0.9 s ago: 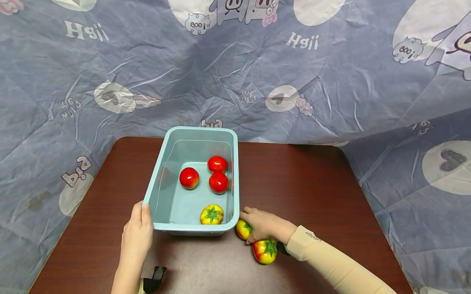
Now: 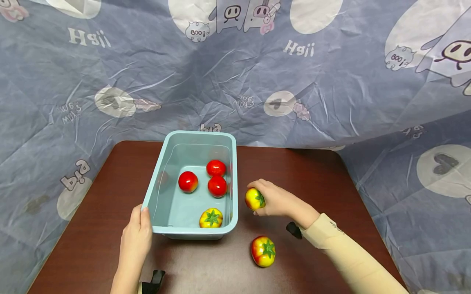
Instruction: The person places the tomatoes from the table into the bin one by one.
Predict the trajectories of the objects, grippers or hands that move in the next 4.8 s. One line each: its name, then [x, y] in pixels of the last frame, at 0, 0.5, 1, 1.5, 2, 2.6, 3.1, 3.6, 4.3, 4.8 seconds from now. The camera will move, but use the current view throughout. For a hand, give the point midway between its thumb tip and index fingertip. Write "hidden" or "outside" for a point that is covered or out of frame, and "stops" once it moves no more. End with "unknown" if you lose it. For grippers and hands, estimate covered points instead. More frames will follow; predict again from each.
red and yellow tomato: [255, 198] [251, 178] [227, 180] [215, 184] [208, 195] [187, 193] stops
right hand: [257, 201] [252, 180] [228, 181] [215, 185] [209, 193] [225, 186] [255, 192] [260, 217] [261, 238] [258, 250]

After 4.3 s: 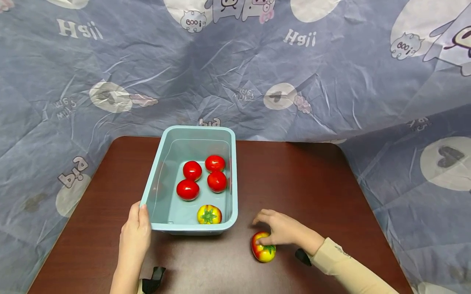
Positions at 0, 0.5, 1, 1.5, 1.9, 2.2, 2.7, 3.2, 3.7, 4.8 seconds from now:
red and yellow tomato: [263, 247] [263, 247] [261, 248] [263, 232] [266, 202] [261, 190] [241, 181] [224, 184] [217, 189] [209, 199]
right hand: [261, 234] [259, 246] [258, 252] [260, 236] [262, 206] [257, 193] [237, 183] [220, 186] [213, 191] [225, 183]

